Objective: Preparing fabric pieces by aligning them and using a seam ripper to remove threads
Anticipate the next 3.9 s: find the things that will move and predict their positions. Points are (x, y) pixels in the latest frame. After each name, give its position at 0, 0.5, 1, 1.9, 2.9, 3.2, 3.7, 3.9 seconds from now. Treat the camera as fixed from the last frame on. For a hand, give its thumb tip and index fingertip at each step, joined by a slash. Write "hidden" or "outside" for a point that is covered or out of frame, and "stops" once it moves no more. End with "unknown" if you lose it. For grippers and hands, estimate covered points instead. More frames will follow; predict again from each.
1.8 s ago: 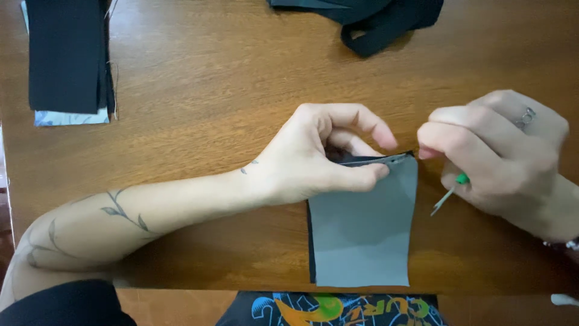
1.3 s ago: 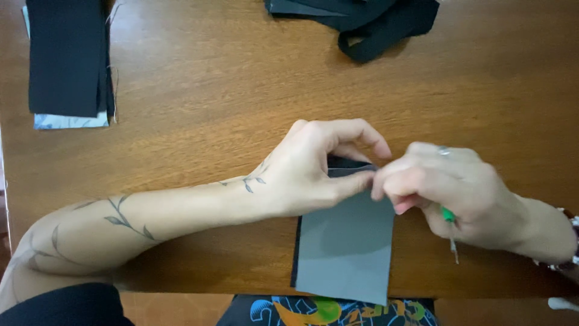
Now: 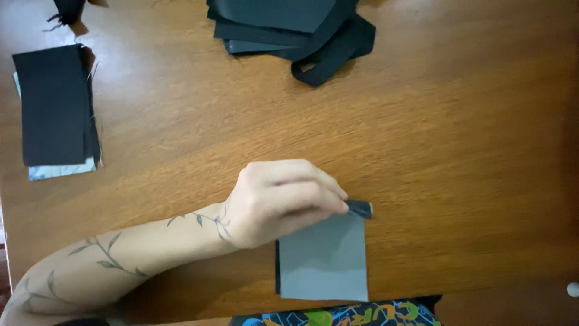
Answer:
green-handled seam ripper: hidden (464, 284) (427, 273) (501, 263) (405, 246) (445, 240) (426, 244) (411, 246)
grey and black layered fabric piece: (323, 254) (329, 273) (327, 270) (333, 251) (336, 252) (339, 252) (333, 254) (331, 255)
left hand: (335, 206)/(341, 208) (320, 242)/(326, 244) (318, 229)/(329, 234) (324, 219)/(313, 226) (334, 229)/(349, 155) (337, 219)/(343, 179) (334, 208)/(336, 207) (334, 208)/(337, 208)

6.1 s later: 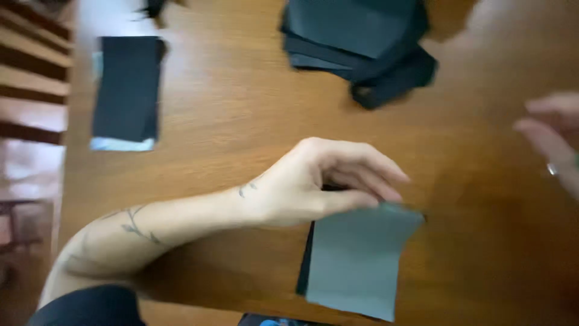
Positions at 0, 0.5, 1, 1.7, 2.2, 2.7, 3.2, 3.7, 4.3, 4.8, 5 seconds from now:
green-handled seam ripper: (568, 163) (539, 164) (493, 167) (458, 198) (424, 189) (400, 207) (447, 185) (458, 182) (487, 188) (510, 223) (531, 205)
grey and black layered fabric piece: (356, 255) (113, 97) (123, 91) stops
black stitched two-layer fabric piece: (348, 23) (348, 23) (348, 23) (342, 71) (332, 265) (333, 254) (361, 235) (367, 231) (377, 181) (357, 196) (402, 186)
left hand: (372, 204)/(396, 181) (60, 41)/(69, 19) (236, 36)/(256, 32) (368, 100)/(344, 107) (363, 235)/(370, 204) (356, 201)/(351, 200) (339, 171)/(339, 187) (342, 185)/(346, 174) (353, 188)/(352, 178) (341, 213)/(346, 180) (345, 236)/(357, 210)

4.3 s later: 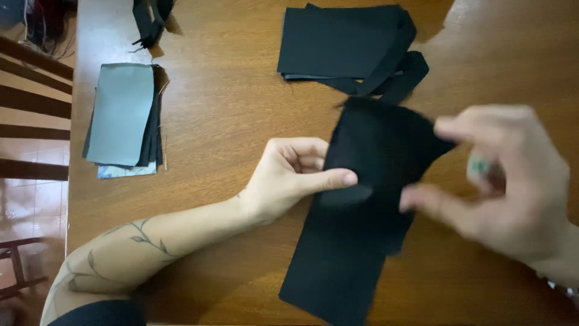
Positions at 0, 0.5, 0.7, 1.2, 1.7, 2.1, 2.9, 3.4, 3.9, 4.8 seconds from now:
green-handled seam ripper: (479, 167) (508, 199) (527, 179) (570, 133) (496, 147) (529, 124) (453, 191) (483, 139) (506, 179) (405, 213)
black stitched two-layer fabric piece: (371, 172) (353, 189) (397, 176) (390, 170) (363, 195) (437, 174) (456, 177) (459, 190) (416, 233) (321, 257)
black rectangular fabric piece: (327, 276) (327, 276) (327, 276) (327, 276) (327, 276) (335, 233) (344, 241) (337, 233) (328, 246) (275, 188)
left hand: (349, 181)/(348, 172) (339, 206)/(342, 175) (346, 228)/(356, 203) (348, 220)/(360, 200) (337, 180)/(362, 162) (351, 238)/(367, 199) (345, 195)/(355, 188) (345, 189)/(351, 172) (359, 221)/(365, 139) (321, 219)/(360, 201)
right hand: (405, 199)/(438, 134) (463, 203)/(430, 169) (541, 94)/(569, 94) (523, 104)/(513, 127) (441, 161)/(430, 111) (481, 119)/(467, 112) (402, 212)/(397, 167) (444, 154)/(463, 96) (453, 176)/(454, 175) (427, 215)/(409, 201)

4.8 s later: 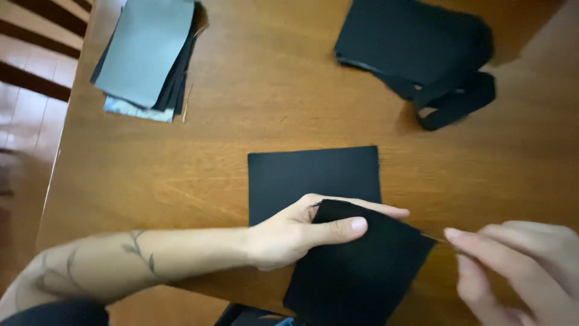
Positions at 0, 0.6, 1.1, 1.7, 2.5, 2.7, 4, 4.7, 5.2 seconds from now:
green-handled seam ripper: (441, 239) (432, 230) (420, 237) (409, 250) (401, 257) (399, 257) (370, 259) (466, 207) hidden
black stitched two-layer fabric piece: (357, 267) (360, 260) (354, 271) (336, 283) (335, 285) (335, 285) (329, 302) (351, 288) (358, 289)
left hand: (365, 227)/(403, 216) (360, 219)/(389, 217) (373, 239)/(403, 225) (377, 247)/(392, 238) (379, 259)/(387, 251) (379, 261)/(389, 255) (386, 281)/(392, 278) (381, 260)/(405, 248) (381, 266)/(405, 257)
right hand: (465, 247)/(452, 228) (454, 243)/(443, 222) (437, 255)/(432, 223) (421, 269)/(420, 248) (411, 276)/(414, 259) (408, 274)/(409, 263) (382, 275)/(379, 259) (468, 211)/(463, 200) (493, 198)/(465, 180)

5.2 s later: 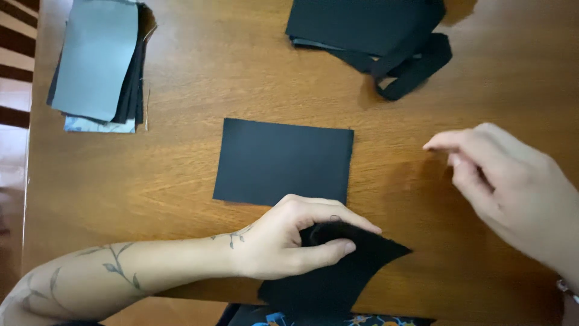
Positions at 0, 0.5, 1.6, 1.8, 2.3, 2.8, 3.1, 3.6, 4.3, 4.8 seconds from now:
green-handled seam ripper: hidden hidden (439, 225) (433, 226) (464, 212) (437, 232) (440, 228) (513, 194) (435, 233) (438, 238)
black stitched two-layer fabric piece: (330, 272) (337, 278) (339, 281) (339, 281) (343, 281) (342, 283) (344, 276) (337, 270) (341, 264) (346, 254)
left hand: (353, 245)/(376, 232) (357, 248)/(380, 235) (355, 246)/(370, 243) (356, 247)/(374, 237) (359, 247)/(375, 233) (355, 249)/(375, 243) (361, 243)/(374, 236) (353, 230)/(365, 219) (352, 221)/(333, 238) (348, 215)/(372, 198)
right hand: (460, 161)/(431, 147) (537, 109)/(511, 112) (373, 242)/(374, 246) (380, 229)/(390, 244) (397, 221)/(389, 219) (377, 235)/(389, 251) (384, 217)/(397, 235) (455, 161)/(453, 183) (392, 202)/(401, 197) (381, 205)/(383, 193)

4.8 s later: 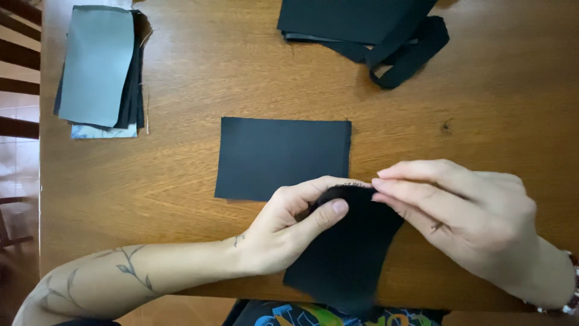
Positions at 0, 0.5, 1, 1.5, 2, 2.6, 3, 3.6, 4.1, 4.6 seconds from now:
green-handled seam ripper: (438, 226) (446, 219) (436, 237) (472, 201) (462, 211) (452, 223) (438, 232) (437, 227) (484, 201) (462, 218)
black stitched two-layer fabric piece: (344, 246) (347, 253) (345, 249) (348, 248) (346, 250) (334, 275) (330, 277) (328, 274) (328, 275) (336, 260)
left hand: (344, 206)/(369, 188) (340, 207)/(349, 209) (337, 204)/(353, 200) (338, 205)/(357, 199) (337, 207)/(355, 200) (359, 234)/(363, 226) (363, 244)/(368, 234) (361, 243)/(360, 228) (359, 245)/(361, 229) (355, 225)/(368, 204)
right hand: (379, 195)/(380, 183) (397, 182)/(403, 167) (384, 195)/(389, 188) (415, 168)/(419, 168) (409, 178)/(412, 182) (390, 230)/(380, 227) (391, 240)/(385, 242) (394, 236)/(399, 237) (425, 194)/(429, 204) (391, 224)/(394, 206)

